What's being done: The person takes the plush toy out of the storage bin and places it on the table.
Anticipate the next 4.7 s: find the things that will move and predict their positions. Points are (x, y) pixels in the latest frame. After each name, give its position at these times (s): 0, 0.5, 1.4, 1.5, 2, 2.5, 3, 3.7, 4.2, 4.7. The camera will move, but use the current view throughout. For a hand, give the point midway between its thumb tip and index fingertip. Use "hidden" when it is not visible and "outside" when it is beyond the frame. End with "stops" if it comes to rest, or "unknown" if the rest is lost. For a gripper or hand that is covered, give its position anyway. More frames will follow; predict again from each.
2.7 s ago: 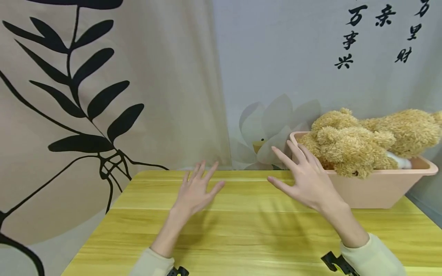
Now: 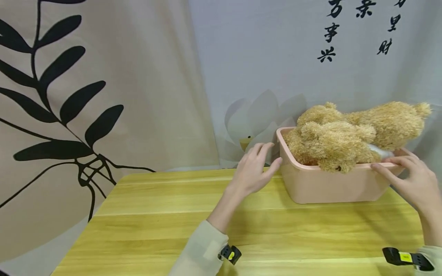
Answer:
tan teddy bear: (338, 146) (338, 146) (340, 145) (339, 144) (330, 145) (330, 147) (328, 144) (269, 117) (236, 136) (233, 164)
left hand: (273, 151) (309, 140) (337, 142) (334, 143) (322, 141) (315, 144) (310, 142) (244, 112) (226, 122) (226, 139)
right hand: (375, 165) (375, 165) (361, 168) stops

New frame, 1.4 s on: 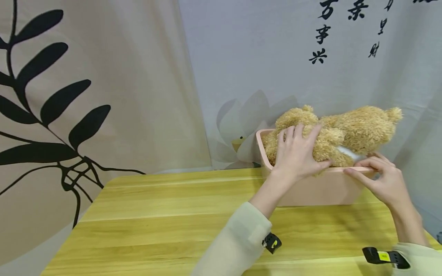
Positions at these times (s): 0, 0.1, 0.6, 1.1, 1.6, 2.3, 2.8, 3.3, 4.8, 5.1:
tan teddy bear: (325, 147) (323, 147) (315, 148) (313, 149) (308, 147) (241, 119) (214, 137) (215, 165) (219, 167) (218, 167)
left hand: (321, 144) (319, 145) (306, 143) (299, 146) (292, 144) (221, 113) (208, 123) (212, 140) (216, 143) (216, 141)

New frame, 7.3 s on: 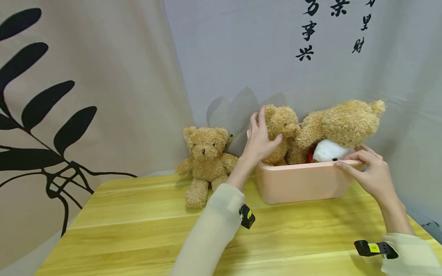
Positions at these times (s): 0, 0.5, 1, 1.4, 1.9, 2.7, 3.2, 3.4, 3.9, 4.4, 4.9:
tan teddy bear: (280, 137) (279, 139) (283, 141) (284, 142) (290, 137) (251, 107) (199, 120) (182, 127) (148, 135) (140, 155) (141, 171)
left hand: (267, 119) (269, 123) (283, 134) (279, 139) (290, 136) (247, 113) (188, 123) (170, 131) (135, 137) (120, 143) (125, 151)

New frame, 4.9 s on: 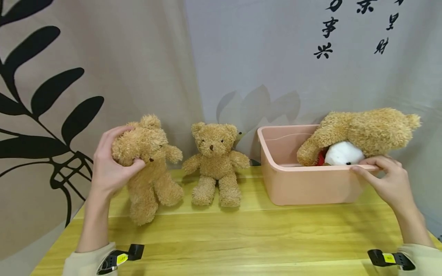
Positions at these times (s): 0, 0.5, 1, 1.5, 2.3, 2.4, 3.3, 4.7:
tan teddy bear: (148, 166) (144, 178) (143, 177) (153, 170) (155, 164) stops
pink plastic storage bin: (318, 169) (318, 169) (318, 169) (318, 169) (318, 169) (318, 169) (315, 169) (307, 170)
left hand: (132, 144) (135, 157) (136, 155) (148, 150) (153, 150) (154, 150) (182, 150) (279, 145)
right hand: (353, 166) (354, 166) (354, 166) (354, 166) (354, 166) (354, 166) (348, 168) (338, 170)

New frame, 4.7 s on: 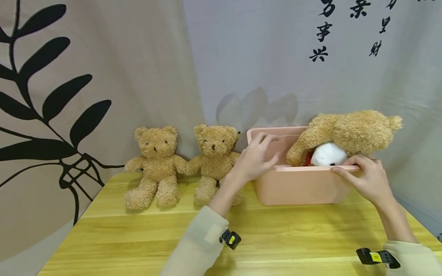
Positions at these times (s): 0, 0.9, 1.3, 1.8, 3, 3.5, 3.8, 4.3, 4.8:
large tan teddy bear: (343, 133) (343, 133) (343, 133) (347, 131) (318, 130) (310, 144) (310, 144) (308, 144) (305, 120)
left hand: (275, 146) (302, 145) (323, 143) (339, 135) (299, 113) (304, 129) (313, 135) (306, 143) (305, 126)

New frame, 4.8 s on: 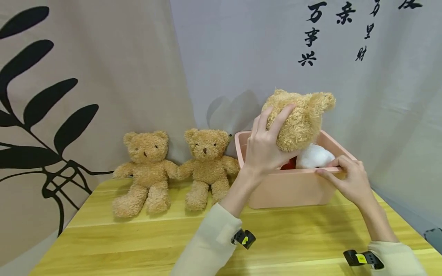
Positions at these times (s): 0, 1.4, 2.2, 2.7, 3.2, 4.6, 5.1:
large tan teddy bear: (292, 125) (202, 110) (154, 137) (144, 155) (137, 184) (127, 227) (128, 225)
left hand: (293, 130) (193, 117) (143, 139) (127, 148) (128, 159) (128, 183) (129, 178)

